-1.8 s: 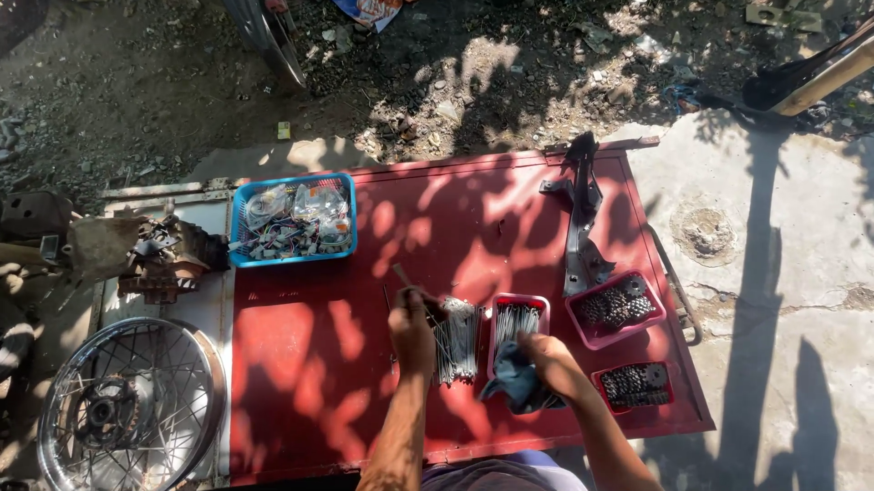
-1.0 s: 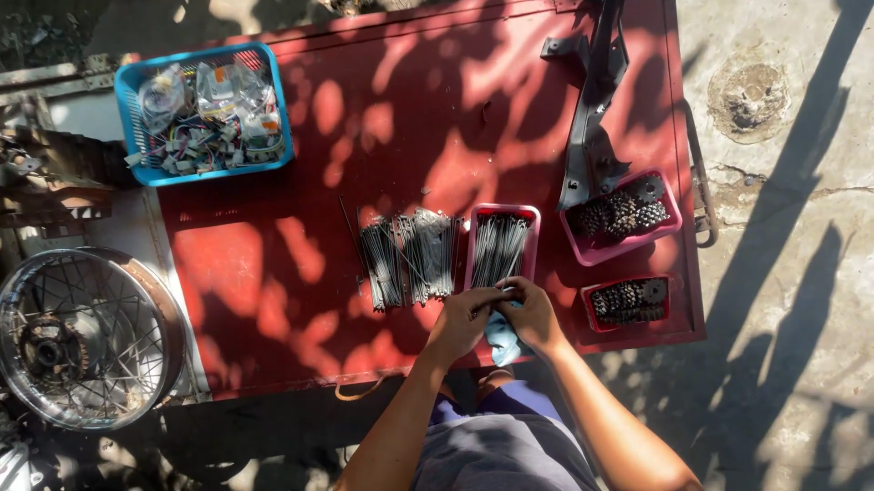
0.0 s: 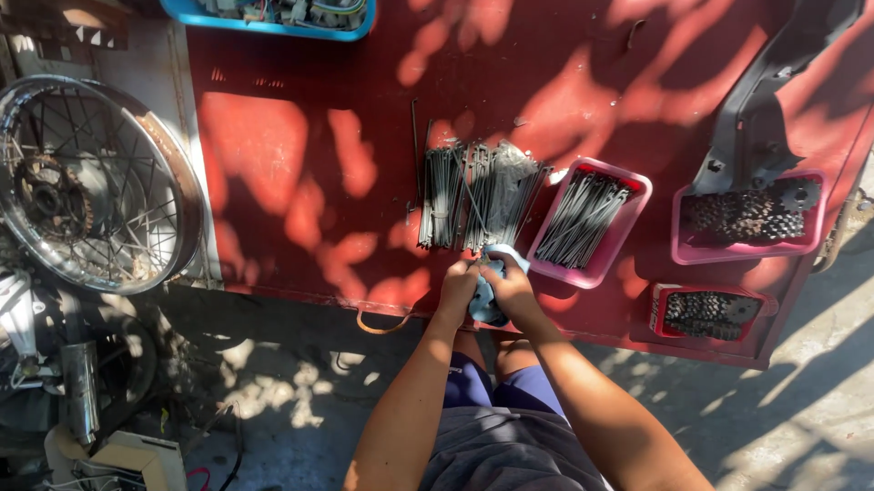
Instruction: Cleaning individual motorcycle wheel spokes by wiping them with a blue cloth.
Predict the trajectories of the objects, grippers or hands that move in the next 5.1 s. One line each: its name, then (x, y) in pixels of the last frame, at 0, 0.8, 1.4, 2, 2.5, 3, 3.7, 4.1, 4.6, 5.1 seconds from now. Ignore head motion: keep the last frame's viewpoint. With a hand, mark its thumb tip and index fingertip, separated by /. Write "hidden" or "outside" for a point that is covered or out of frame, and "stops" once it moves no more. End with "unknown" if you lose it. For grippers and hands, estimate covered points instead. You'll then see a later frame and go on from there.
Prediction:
blue cloth: (492, 284) (483, 261) (491, 316) (510, 300) (597, 293) (515, 300) (510, 315) (552, 301) (568, 307) (593, 232)
metal wheel spoke: (478, 245) (474, 220) (464, 315) (478, 235) (515, 322) (422, 386) (370, 353) (418, 329) (461, 317) (554, 343)
left hand: (478, 264)/(484, 270) (476, 229)/(476, 212) (493, 270)/(483, 266) (483, 247)/(485, 240) (524, 335)/(533, 329) (449, 399)/(455, 401) (445, 374)/(443, 357) (503, 360)/(504, 343) (544, 335)/(528, 324) (567, 352)/(572, 333)
right hand: (480, 271)/(485, 256) (478, 240)/(477, 221) (497, 292)/(476, 265) (515, 284)/(523, 218) (651, 329)/(614, 284) (531, 289)/(507, 258) (532, 323)/(515, 304) (561, 306)/(545, 302) (582, 314)/(591, 308) (628, 226)/(592, 225)

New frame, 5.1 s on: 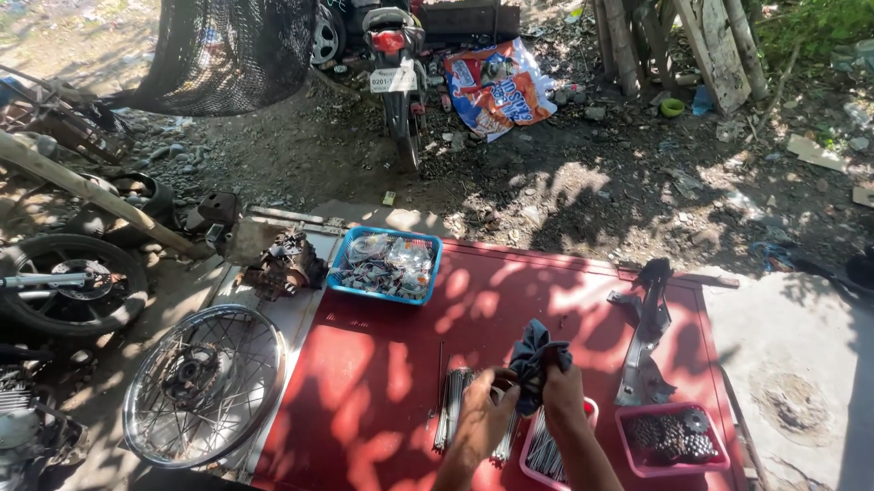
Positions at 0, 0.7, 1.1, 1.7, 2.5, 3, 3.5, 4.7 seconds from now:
blue cloth: (533, 363) (495, 400) (491, 364) (545, 341) (523, 344) (508, 337) (496, 348) (481, 357)
metal wheel spoke: (511, 381) (446, 379) (446, 392) (480, 345) (474, 341) (485, 363) (481, 361) (523, 342)
left hand: (517, 383)/(518, 376) (472, 380)/(454, 391) (473, 386)/(469, 385) (471, 356)/(482, 374) (469, 351)/(474, 359) (482, 373)/(486, 384) (484, 361)/(493, 377) (455, 341)/(461, 366)
right hand: (546, 357)/(532, 361) (494, 397)/(517, 415) (486, 378)/(495, 368) (558, 349)/(546, 333) (546, 351)/(531, 341) (526, 358)/(520, 337) (542, 355)/(535, 346) (505, 364)/(494, 348)

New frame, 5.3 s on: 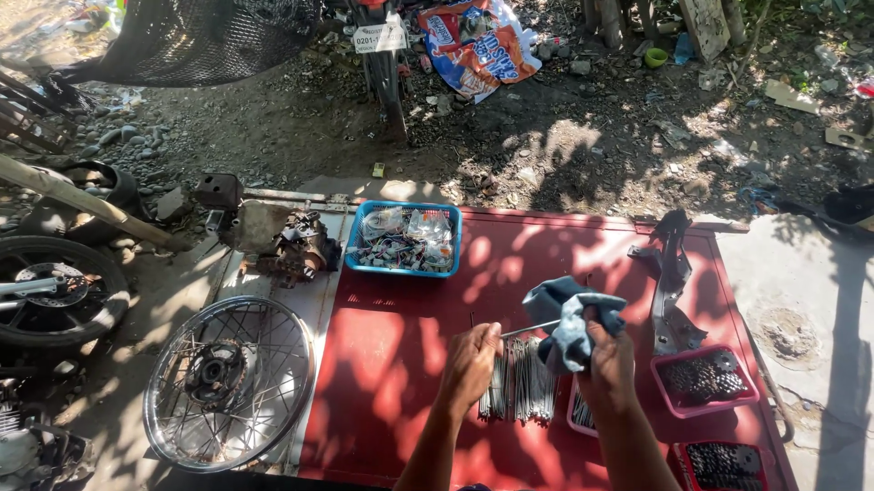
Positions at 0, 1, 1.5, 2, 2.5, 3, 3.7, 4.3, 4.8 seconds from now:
blue cloth: (571, 321) (586, 331) (529, 339) (562, 332) (576, 335) (583, 345) (554, 349) (608, 331) (606, 338)
metal wheel spoke: (542, 326) (536, 330) (580, 313) (569, 332) (600, 327) (593, 342) (593, 329) (578, 335) (564, 335)
left hand: (498, 327)/(493, 356) (497, 329)/(497, 349) (517, 362)/(534, 357) (512, 338)/(517, 355) (538, 349)/(541, 374) (540, 342)/(534, 382) (537, 347)/(552, 354) (544, 336)/(547, 350) (522, 328)/(523, 365)
right hand: (587, 319)/(572, 322) (607, 335)/(584, 311) (571, 360)/(556, 347) (580, 334)/(574, 313) (595, 331)/(586, 316) (598, 340)/(593, 328) (562, 354)/(555, 335) (625, 325)/(615, 325) (608, 324)/(601, 333)

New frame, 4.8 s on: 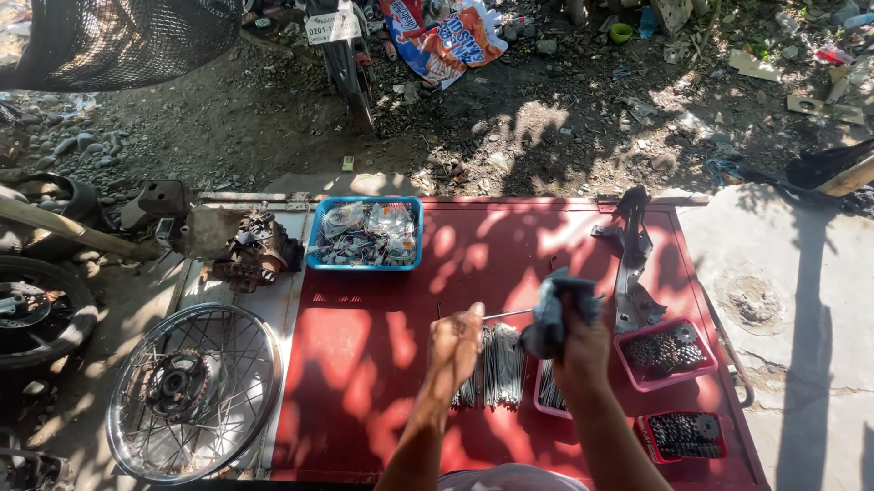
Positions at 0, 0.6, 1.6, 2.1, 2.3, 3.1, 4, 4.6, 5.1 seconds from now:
blue cloth: (559, 312) (516, 338) (490, 345) (516, 342) (547, 342) (560, 371) (562, 411) (560, 480) (555, 422)
metal wheel spoke: (519, 312) (461, 307) (428, 364) (479, 347) (507, 327) (565, 315) (539, 384) (541, 378) (544, 371)
left hand: (478, 309)/(482, 345) (473, 300)/(477, 302) (448, 340)/(449, 339) (489, 339)/(492, 346) (503, 324)/(509, 338) (581, 351)/(578, 345) (548, 390)/(541, 384) (534, 399)/(535, 392) (542, 392)/(538, 385)
right hand: (560, 299)/(554, 308) (511, 326)/(514, 329) (493, 340)/(487, 330) (519, 336)/(517, 330) (544, 350)/(548, 338) (569, 358)/(570, 370) (556, 388)/(565, 391) (549, 447)/(553, 451) (545, 388)/(547, 385)

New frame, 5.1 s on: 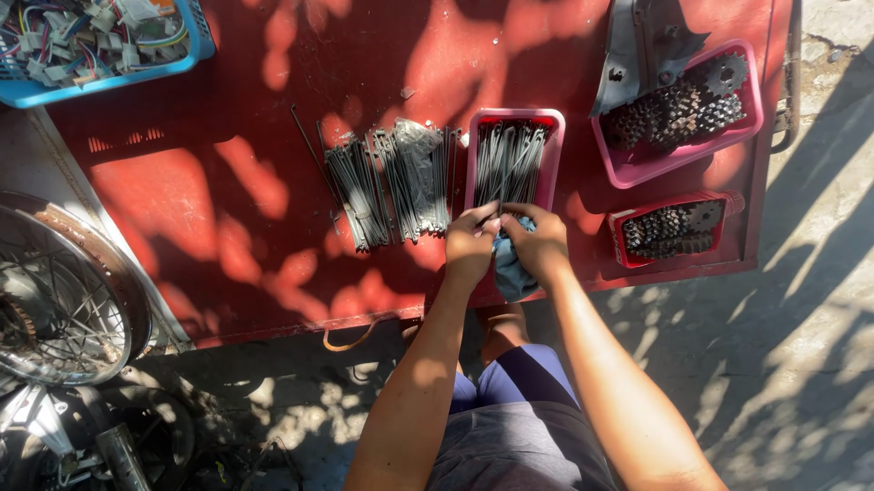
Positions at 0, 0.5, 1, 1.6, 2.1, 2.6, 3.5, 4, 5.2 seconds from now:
blue cloth: (513, 263) (474, 264) (419, 234) (426, 230) (426, 233) (404, 297) (169, 407) (244, 406) (321, 374)
metal wheel spoke: (503, 188) (459, 240) hidden hidden hidden (317, 200) (196, 247) (189, 454) (218, 480)
left hand: (499, 221)/(494, 206) (464, 232)/(471, 239) (400, 214)/(399, 215) (402, 191)/(407, 205) (417, 204)/(417, 202) (359, 231)/(358, 212) (208, 298)/(267, 310) (152, 480)/(213, 439) outside/(206, 469)
right hand: (502, 219)/(506, 208) (469, 231)/(484, 211) (409, 229)/(420, 213) (412, 218)/(415, 213) (410, 221)/(416, 215) (395, 302)/(403, 301) (141, 461)/(154, 334) (280, 418)/(193, 395) (319, 383)/(270, 347)

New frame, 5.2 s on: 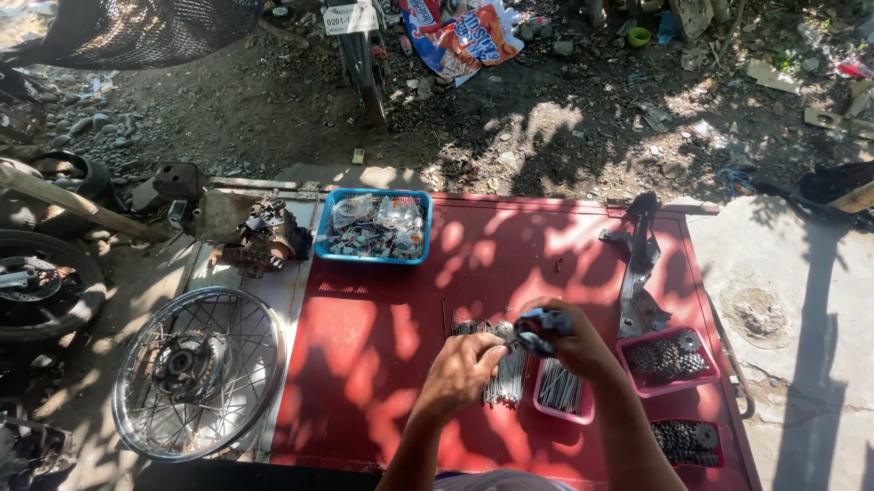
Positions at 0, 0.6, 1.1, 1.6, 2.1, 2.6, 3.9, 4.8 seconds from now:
blue cloth: (541, 329) (533, 325) (536, 347) (567, 305) (617, 301) (633, 307) (548, 314) (523, 327)
metal wheel spoke: (509, 344) (502, 332) (489, 355) (506, 328) (518, 329) (525, 333) (513, 336) (539, 312)
left hand: (503, 351)/(499, 345) (499, 330)/(486, 311) (478, 341)/(480, 340) (467, 337)/(473, 352) (467, 341)/(467, 365) (473, 338)/(472, 366) (492, 335)/(495, 364) (477, 321)/(486, 338)
right hand: (536, 336)/(526, 313) (525, 332)/(521, 307) (527, 339)/(522, 323) (577, 289)/(569, 285) (627, 288)/(638, 288) (646, 298)/(652, 304) (558, 296)/(551, 295) (535, 308)/(531, 314)

